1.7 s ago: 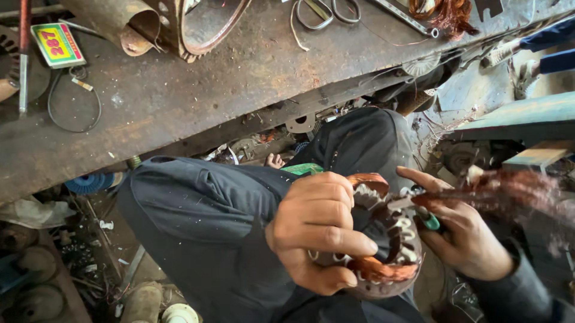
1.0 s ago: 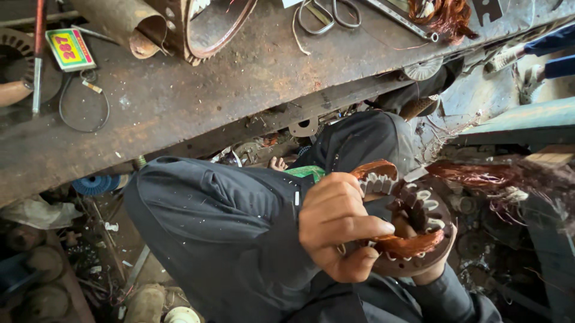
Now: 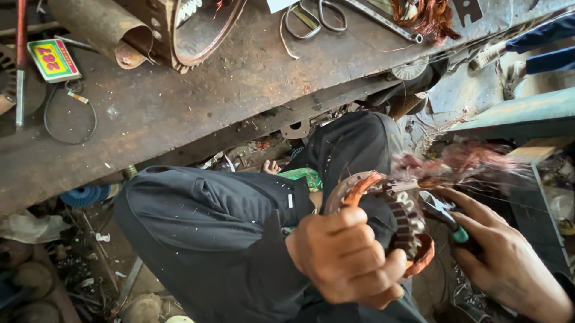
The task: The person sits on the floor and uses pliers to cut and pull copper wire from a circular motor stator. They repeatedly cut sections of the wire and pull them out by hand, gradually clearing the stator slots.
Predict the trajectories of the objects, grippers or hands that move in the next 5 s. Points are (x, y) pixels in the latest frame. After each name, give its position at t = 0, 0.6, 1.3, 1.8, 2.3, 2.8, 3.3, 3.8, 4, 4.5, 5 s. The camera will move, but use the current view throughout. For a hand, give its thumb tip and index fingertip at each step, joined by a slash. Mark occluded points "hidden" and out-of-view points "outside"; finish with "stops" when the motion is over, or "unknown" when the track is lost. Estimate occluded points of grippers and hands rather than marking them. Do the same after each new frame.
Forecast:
circular motor stator with copper windings: (377, 224) (392, 213) (384, 205) (345, 184) (324, 165) (315, 149) (311, 140) (334, 159) (334, 162) (328, 154) (314, 147)
green-handled cutting pliers: (447, 222) (428, 217) (450, 212) (523, 172) (489, 5) (478, 73) (385, 231) (366, 239) stops
tangled bundle of copper wire: (458, 164) (451, 172) (444, 161) (537, 137) outside (424, 17) stops
left hand: (395, 276)/(397, 253) (421, 269)/(422, 253) (370, 228)/(376, 211) (293, 174)/(317, 168) (274, 145)/(300, 138) (268, 140)/(290, 126) (264, 140)/(288, 138) (275, 143)/(308, 130) (280, 143)/(312, 134) (271, 144)/(303, 133) (258, 142)/(290, 139)
right hand: (457, 251)/(442, 210) (427, 235)/(428, 214) (434, 224)/(427, 224) (495, 186)/(485, 187) (494, 34)/(498, 46) (481, 100)/(484, 95) (391, 257)/(395, 228) (392, 171)/(400, 139) (373, 152)/(377, 136) (336, 238)/(338, 231) (365, 210)/(364, 198)

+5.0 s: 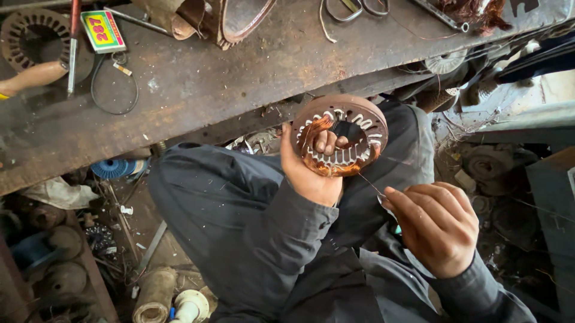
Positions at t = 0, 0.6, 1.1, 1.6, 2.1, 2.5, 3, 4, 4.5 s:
circular motor stator with copper windings: (340, 135) (343, 134) (344, 141) (340, 131) (344, 131) (343, 132) (361, 141) (385, 163) (384, 164)
left hand: (283, 127)/(316, 126) (287, 126)/(321, 127) (292, 127)/(322, 132) (284, 132)/(314, 114) (290, 133)/(320, 113) (289, 129)/(320, 112) (307, 120)/(335, 122) (360, 145)/(351, 133) (369, 152)/(354, 135)
right hand: (389, 201)/(390, 189) (383, 259)/(390, 250) (356, 269)/(362, 252) (338, 153)/(336, 135) (335, 141)/(331, 138) (340, 184)/(334, 179) (436, 147)/(431, 129) (409, 175)/(408, 167) (409, 176)/(408, 167)

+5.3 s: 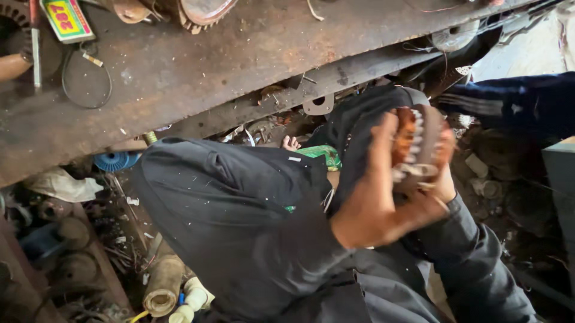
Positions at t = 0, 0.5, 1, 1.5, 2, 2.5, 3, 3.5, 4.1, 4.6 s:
circular motor stator with copper windings: (418, 150) (433, 145) (426, 145) (417, 143) (421, 147) (391, 145) (358, 150) (365, 152) (361, 149) (360, 148)
left hand: (433, 205)/(388, 119) (392, 142)/(388, 122) (392, 139)/(390, 135) (384, 136)/(383, 130) (379, 136)/(376, 130) (369, 128)/(370, 105) (313, 128)/(350, 108) (336, 129)/(358, 112) (329, 126)/(351, 114) (334, 128)/(350, 112)
right hand: (409, 134)/(390, 116) (411, 141)/(391, 111) (414, 127)/(380, 113) (400, 134)/(374, 116) (407, 135)/(386, 113) (388, 145)/(369, 125) (397, 149)/(399, 136) (388, 161)/(392, 156) (395, 150)/(390, 143) (390, 160)/(381, 143)

